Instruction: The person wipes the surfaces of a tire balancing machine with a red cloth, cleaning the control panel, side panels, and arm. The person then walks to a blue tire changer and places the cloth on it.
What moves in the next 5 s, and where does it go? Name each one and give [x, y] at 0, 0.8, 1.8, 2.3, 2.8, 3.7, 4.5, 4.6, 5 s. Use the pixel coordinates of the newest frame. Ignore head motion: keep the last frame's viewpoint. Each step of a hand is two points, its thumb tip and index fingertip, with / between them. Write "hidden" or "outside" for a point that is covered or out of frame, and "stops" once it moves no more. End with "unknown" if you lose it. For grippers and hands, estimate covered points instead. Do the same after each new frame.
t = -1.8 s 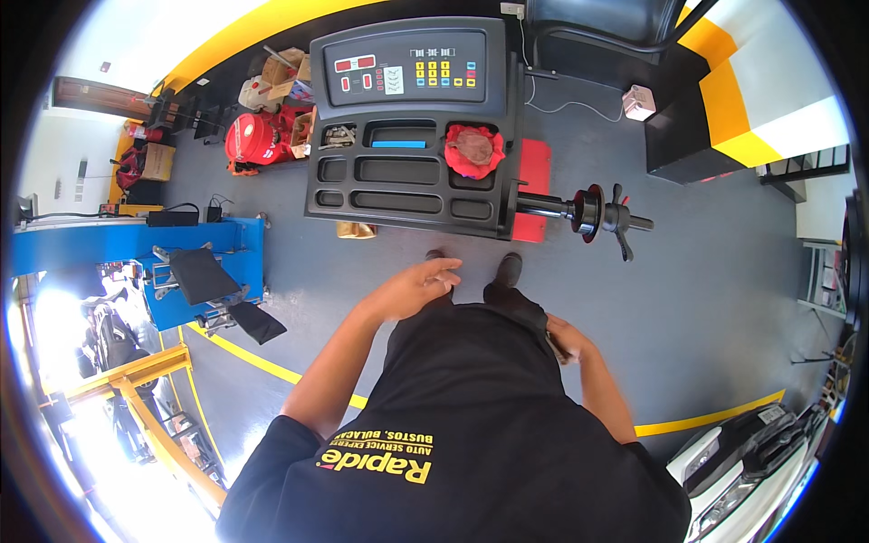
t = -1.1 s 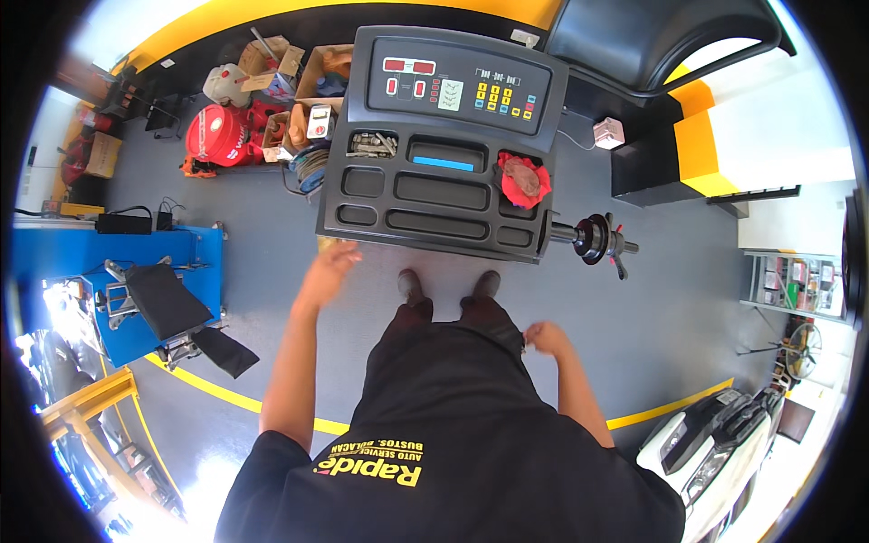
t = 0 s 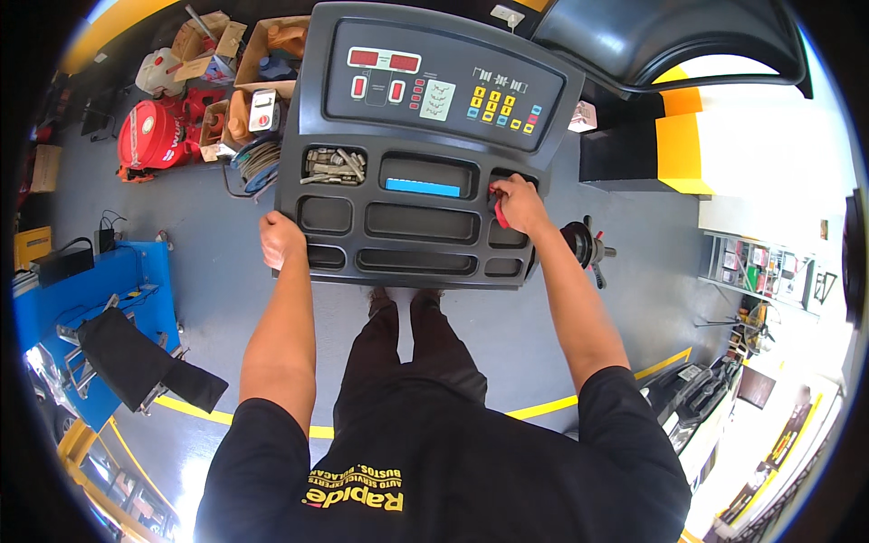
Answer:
red cloth: [501, 208] [516, 193] [394, 163] [502, 172] [520, 253] [522, 238] [486, 284] [486, 285] [485, 277]
left hand: [269, 216]/[273, 218] [273, 215]/[276, 215] [276, 216]/[281, 215] [275, 212]/[280, 214] [274, 213]/[278, 216] [249, 210]/[252, 216] [261, 216]/[258, 220] [261, 216]/[258, 220] [267, 214]/[269, 217]
right hand: [504, 195]/[493, 188] [528, 198]/[527, 191] [423, 171]/[411, 161] [477, 178]/[483, 174] [535, 233]/[527, 230] [522, 241]/[517, 234] [498, 287]/[500, 264] [495, 289]/[495, 265] [500, 282]/[490, 264]

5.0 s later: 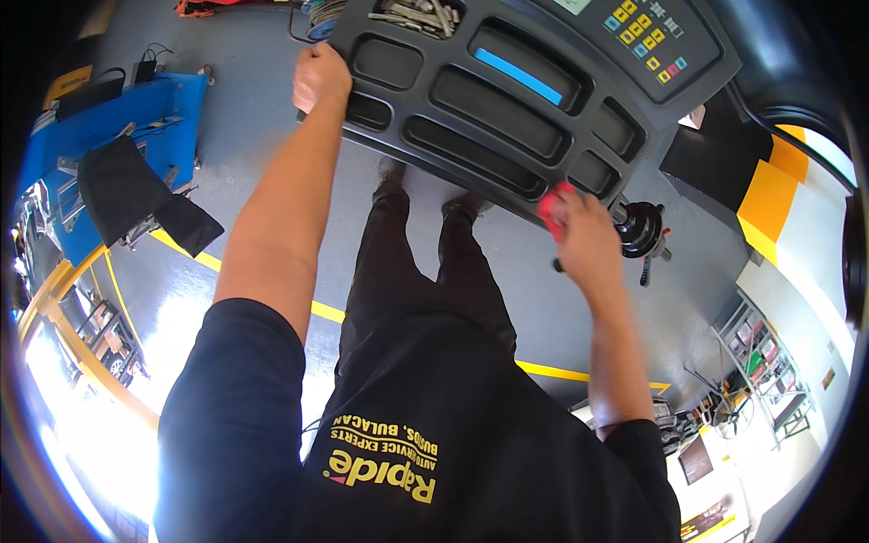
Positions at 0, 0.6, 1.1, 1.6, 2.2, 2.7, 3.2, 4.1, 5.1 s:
red cloth: [553, 209] [497, 172] [406, 102] [383, 133] outside hidden outside outside [466, 177]
left hand: [316, 49]/[319, 55] [278, 123]/[292, 119] [304, 192]/[314, 192] [313, 180]/[323, 179] [299, 193]/[316, 192] [296, 224]/[312, 221] [305, 236]/[317, 234] [312, 258]/[322, 255] [328, 266]/[332, 259]
right hand: [560, 224]/[558, 199] [511, 182]/[517, 165] [406, 121]/[398, 82] [393, 159]/[391, 132] outside unknown

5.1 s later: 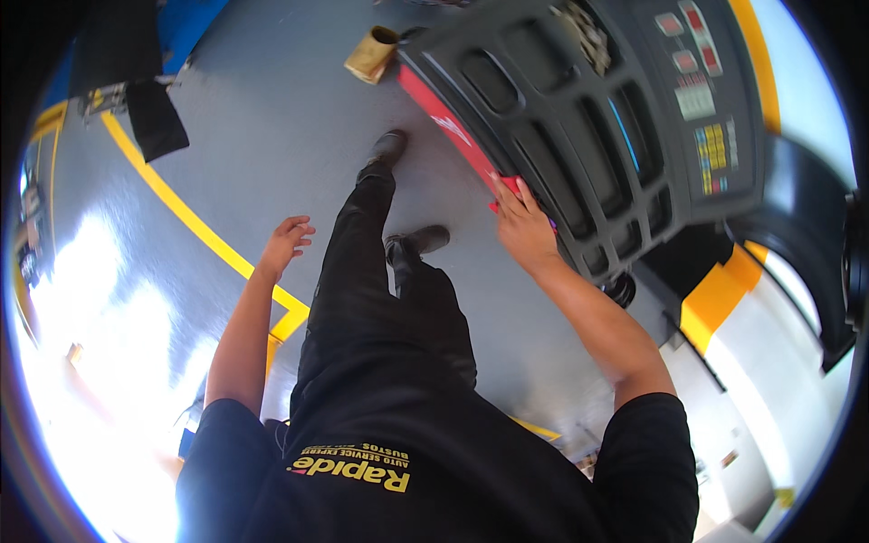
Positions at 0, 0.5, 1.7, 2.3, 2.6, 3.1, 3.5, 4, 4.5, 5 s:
red cloth: [508, 191] [589, 306] [608, 240] [581, 239] [587, 234] [597, 235] [594, 243] [574, 220] [605, 239] [569, 224]
left hand: [307, 228]/[310, 222] [346, 255]/[342, 242] [428, 274]/[415, 266] [473, 351]/[465, 340] [465, 381]/[460, 372] [478, 385]/[476, 378] [518, 379]/[513, 373] [547, 365]/[544, 358] [547, 359]/[545, 352] [562, 353]/[558, 347]
right hand: [506, 218]/[509, 203] [595, 305]/[587, 298] [599, 251]/[606, 240] [577, 256]/[573, 226] [572, 245]/[594, 229] [579, 239]/[581, 221] [584, 258]/[578, 243] [572, 236]/[588, 214] [593, 234]/[582, 232] [564, 237]/[583, 212]

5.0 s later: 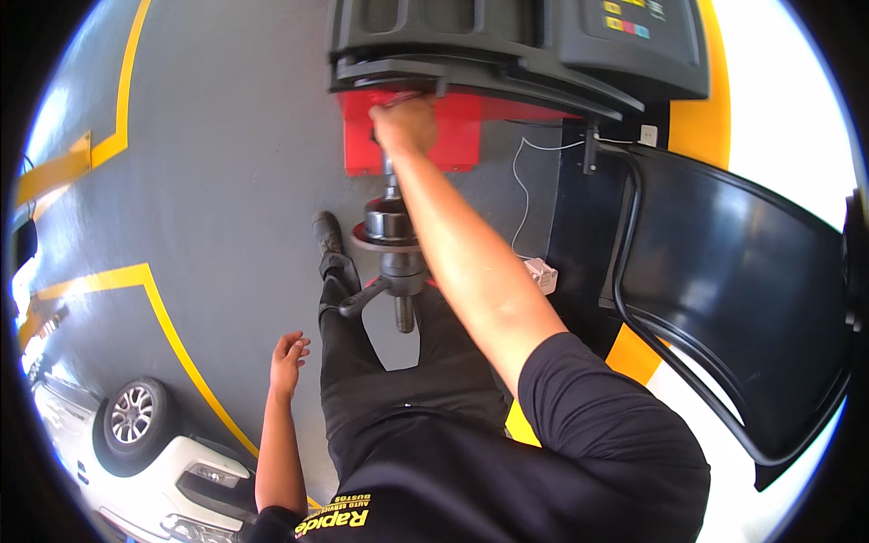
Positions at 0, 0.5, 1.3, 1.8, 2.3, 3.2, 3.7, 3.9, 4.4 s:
red cloth: [394, 103] [542, 160] [628, 96] [605, 19] [582, 35] [590, 52] [586, 91] [583, 95] [599, 117]
left hand: [297, 342]/[300, 334] [334, 318]/[317, 307] [380, 318]/[370, 295] [688, 118]/[693, 103] [669, 80]/[680, 75] [671, 75]/[682, 66] [669, 74]/[677, 71] [667, 128]/[672, 114] [584, 116]/[581, 96]
right hand: [376, 113]/[421, 104] [558, 146]/[546, 147] [628, 90]/[597, 93] [614, 28]/[583, 15] [587, 48]/[572, 34] [589, 70]/[591, 55] [589, 113]/[591, 89] [585, 104]/[583, 89] [607, 126]/[603, 115]

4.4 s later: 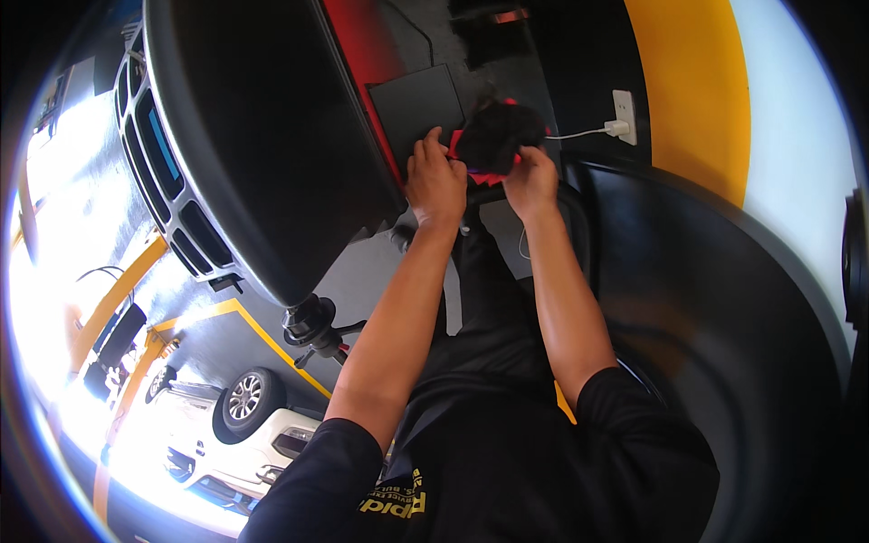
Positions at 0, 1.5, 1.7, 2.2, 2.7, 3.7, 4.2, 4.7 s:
red cloth: [496, 140] [419, 54] [474, 100] [484, 158] [475, 193] [515, 198] [557, 177] [592, 312]
left hand: [452, 162]/[440, 133] [426, 149]/[424, 123] [437, 126]/[438, 98] [455, 130]/[444, 95] [418, 303]/[422, 284] [420, 310]/[426, 298] [450, 298]/[456, 286] [439, 314]/[446, 303]
right hand: [522, 142]/[517, 123] [414, 53]/[408, 56] [469, 68]/[458, 65] [488, 169]/[496, 150] [469, 213]/[465, 190] [498, 204]/[515, 194] [557, 192]/[557, 167] [585, 312]/[601, 301]

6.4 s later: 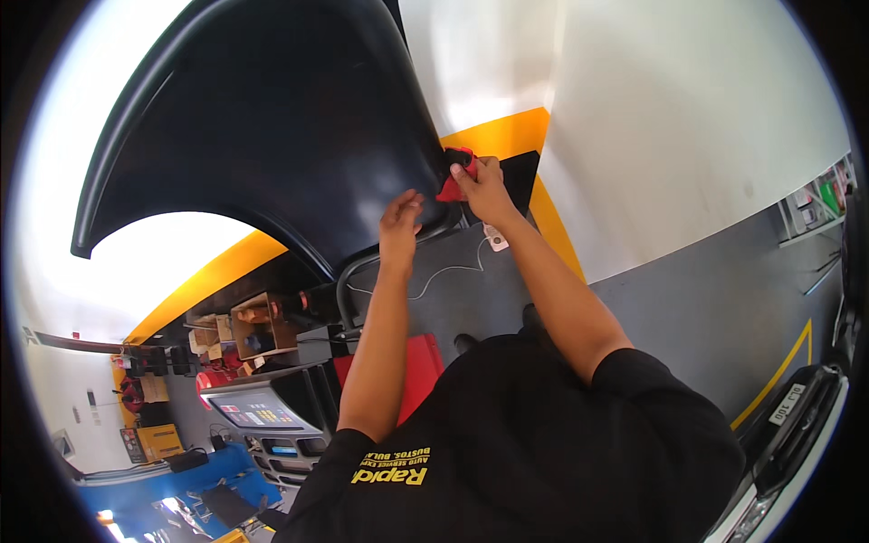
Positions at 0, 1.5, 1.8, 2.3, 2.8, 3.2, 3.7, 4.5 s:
red cloth: [456, 174] [456, 176] [458, 226] [399, 290] [367, 279] [386, 261] [464, 226] [458, 207]
left hand: [415, 208]/[415, 201] [469, 253]/[477, 247] [457, 277]/[465, 272] [393, 307]/[411, 293] [356, 280]/[353, 280] [400, 250]/[387, 253] [479, 218]/[463, 214] [489, 221]/[474, 204]
right hand: [451, 169]/[467, 160] [442, 163]/[452, 152] [453, 203]/[469, 198] [389, 280]/[396, 287] [440, 278]/[445, 279] [475, 304]/[477, 307] [508, 277]/[506, 280] [486, 215]/[482, 216]

